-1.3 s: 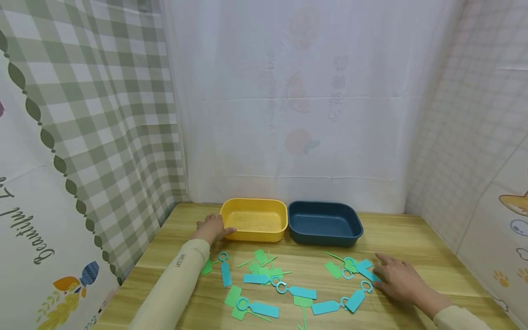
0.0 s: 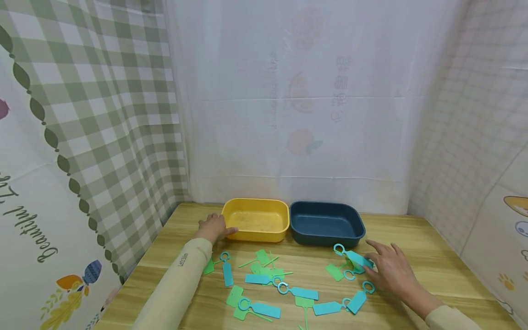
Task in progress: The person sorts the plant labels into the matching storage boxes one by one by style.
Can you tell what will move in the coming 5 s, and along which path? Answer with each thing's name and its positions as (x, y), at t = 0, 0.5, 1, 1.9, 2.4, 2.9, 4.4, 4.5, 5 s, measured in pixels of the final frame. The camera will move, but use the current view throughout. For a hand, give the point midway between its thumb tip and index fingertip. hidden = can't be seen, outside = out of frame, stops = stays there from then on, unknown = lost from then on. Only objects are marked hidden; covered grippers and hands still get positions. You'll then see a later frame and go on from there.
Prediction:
blue ring-top plant label: (354, 257) (347, 247) (340, 231) (326, 234) stops
green T-shaped plant label: outside outside outside outside outside outside (317, 311) (315, 307) (309, 269)
right hand: (372, 266) (364, 256) (355, 238) (343, 227) (320, 257) (322, 329) (325, 319) (324, 312) (316, 273)

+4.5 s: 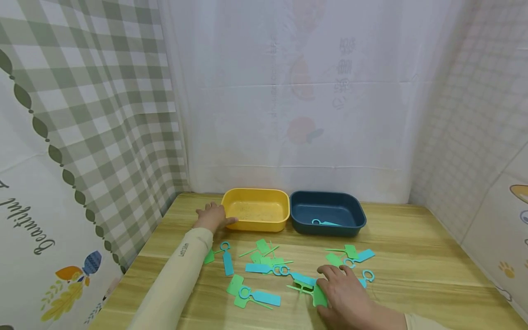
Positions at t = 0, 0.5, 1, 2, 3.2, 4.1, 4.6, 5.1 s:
green T-shaped plant label: (317, 295) (310, 258) (307, 239) (291, 221) (268, 219) stops
right hand: (326, 300) (318, 263) (314, 240) (296, 223) (285, 213) (297, 238) (308, 250) (316, 263)

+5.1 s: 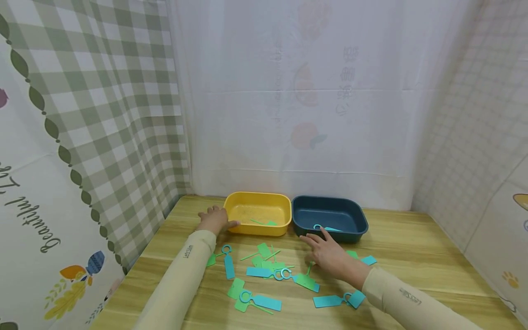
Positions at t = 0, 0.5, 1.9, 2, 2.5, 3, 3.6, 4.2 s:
green T-shaped plant label: (305, 280) (305, 281) (298, 271) (297, 271) (295, 264) (294, 256) (285, 233) (277, 219)
right hand: (317, 268) (317, 271) (315, 263) (314, 263) (314, 255) (314, 249) (306, 234) (294, 221)

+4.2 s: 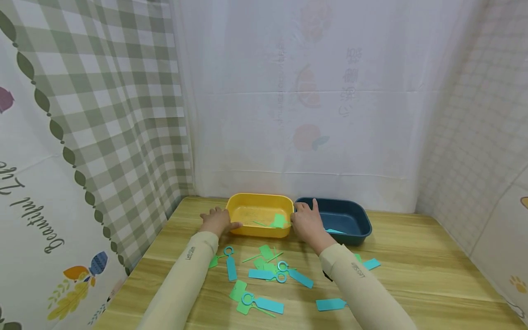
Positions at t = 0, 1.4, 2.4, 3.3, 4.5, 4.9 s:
green T-shaped plant label: (280, 221) (263, 223) stops
blue ring-top plant label: (332, 304) (332, 304) (332, 304) (332, 304) (314, 296) (307, 290)
right hand: (297, 222) (308, 221) (331, 252) (340, 307) (317, 301) (308, 294)

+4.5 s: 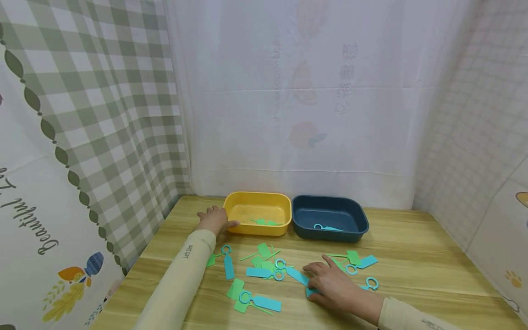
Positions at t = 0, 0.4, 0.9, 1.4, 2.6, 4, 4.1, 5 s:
blue ring-top plant label: (312, 293) (305, 288) (292, 267) (301, 243) (332, 212) (338, 230) stops
right hand: (315, 298) (306, 292) (294, 271) (304, 247) (337, 213) (345, 226) (346, 227) (363, 254)

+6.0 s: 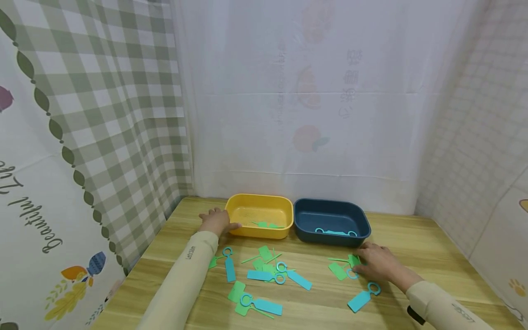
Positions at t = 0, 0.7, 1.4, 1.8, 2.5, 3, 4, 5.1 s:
green T-shaped plant label: (353, 261) (352, 260) (346, 261) (340, 260) (327, 247) (315, 234) (288, 216) (278, 226)
right hand: (360, 265) (358, 266) (351, 267) (345, 264) (333, 253) (322, 239) (292, 221) (306, 215)

